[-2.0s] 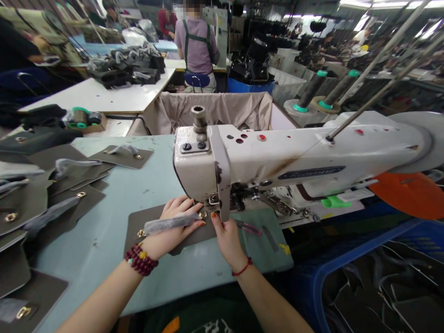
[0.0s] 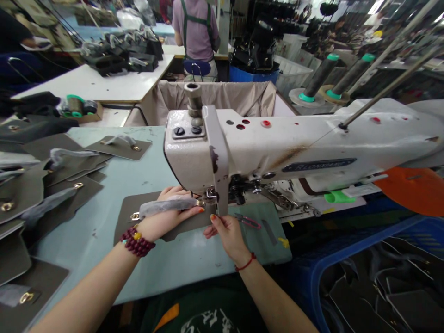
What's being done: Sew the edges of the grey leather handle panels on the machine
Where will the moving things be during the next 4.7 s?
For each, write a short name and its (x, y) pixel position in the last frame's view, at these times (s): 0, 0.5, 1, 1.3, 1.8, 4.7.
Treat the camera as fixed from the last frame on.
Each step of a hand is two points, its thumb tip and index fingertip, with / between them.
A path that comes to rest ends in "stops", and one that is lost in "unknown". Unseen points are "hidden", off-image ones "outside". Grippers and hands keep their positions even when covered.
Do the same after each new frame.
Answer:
grey leather panel with wrapped handle: (165, 215) (161, 208) (175, 202) (183, 209) (177, 209) (212, 253)
right hand: (214, 214)/(208, 228) (212, 205)/(207, 218) (210, 200)/(206, 215) (209, 201)/(207, 217) (212, 205)/(211, 216) (209, 210)/(213, 223)

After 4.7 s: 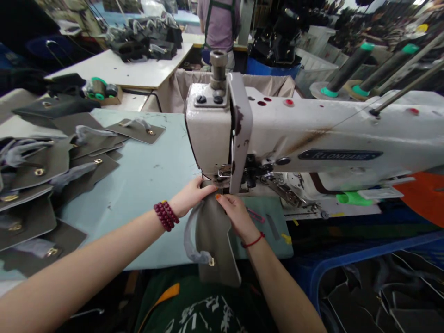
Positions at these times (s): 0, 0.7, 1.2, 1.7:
grey leather panel with wrapped handle: (215, 236) (213, 238) (212, 226) (214, 217)
left hand: (219, 187)/(220, 182) (208, 231)/(215, 216) (210, 213)/(215, 198) (216, 188)/(219, 184)
right hand: (216, 196)/(219, 209) (222, 224)/(225, 240) (219, 213)/(221, 227) (218, 201)/(224, 215)

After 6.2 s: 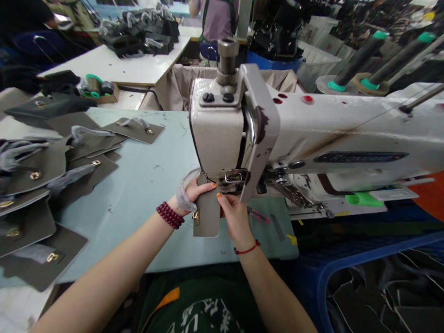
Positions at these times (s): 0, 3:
left hand: (217, 185)/(219, 176) (223, 195)/(212, 184)
right hand: (219, 195)/(216, 205) (239, 197)/(237, 202)

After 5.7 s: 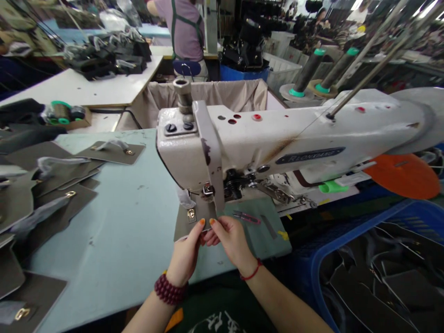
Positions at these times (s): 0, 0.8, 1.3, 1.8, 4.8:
grey leather panel with wrapped handle: (196, 213) (190, 204) (185, 198) (182, 207) hidden
left hand: (203, 222)/(209, 229) (203, 206)/(208, 208) unknown
right hand: (211, 218)/(208, 233) (208, 202)/(204, 218) (208, 206)/(203, 216) (212, 205)/(211, 219) (214, 211)/(207, 223)

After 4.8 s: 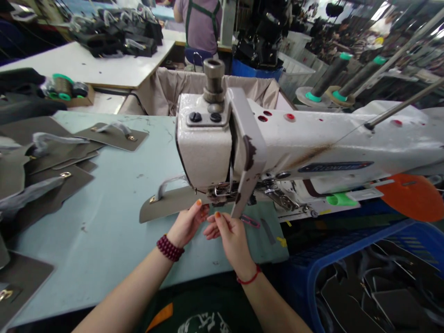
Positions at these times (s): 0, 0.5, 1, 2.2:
grey leather panel with wrapped handle: hidden (164, 203) hidden (185, 253)
right hand: (217, 212)/(208, 223) (214, 222)/(205, 234) (215, 222)/(207, 234) (205, 206)/(210, 222)

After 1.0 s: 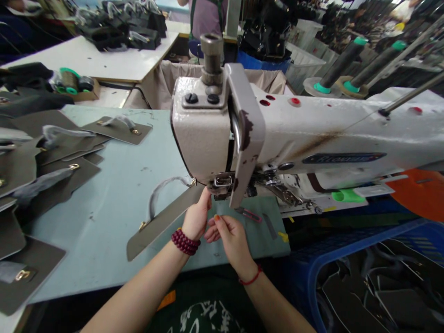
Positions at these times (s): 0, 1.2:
right hand: (216, 215)/(208, 226) (207, 199)/(211, 214)

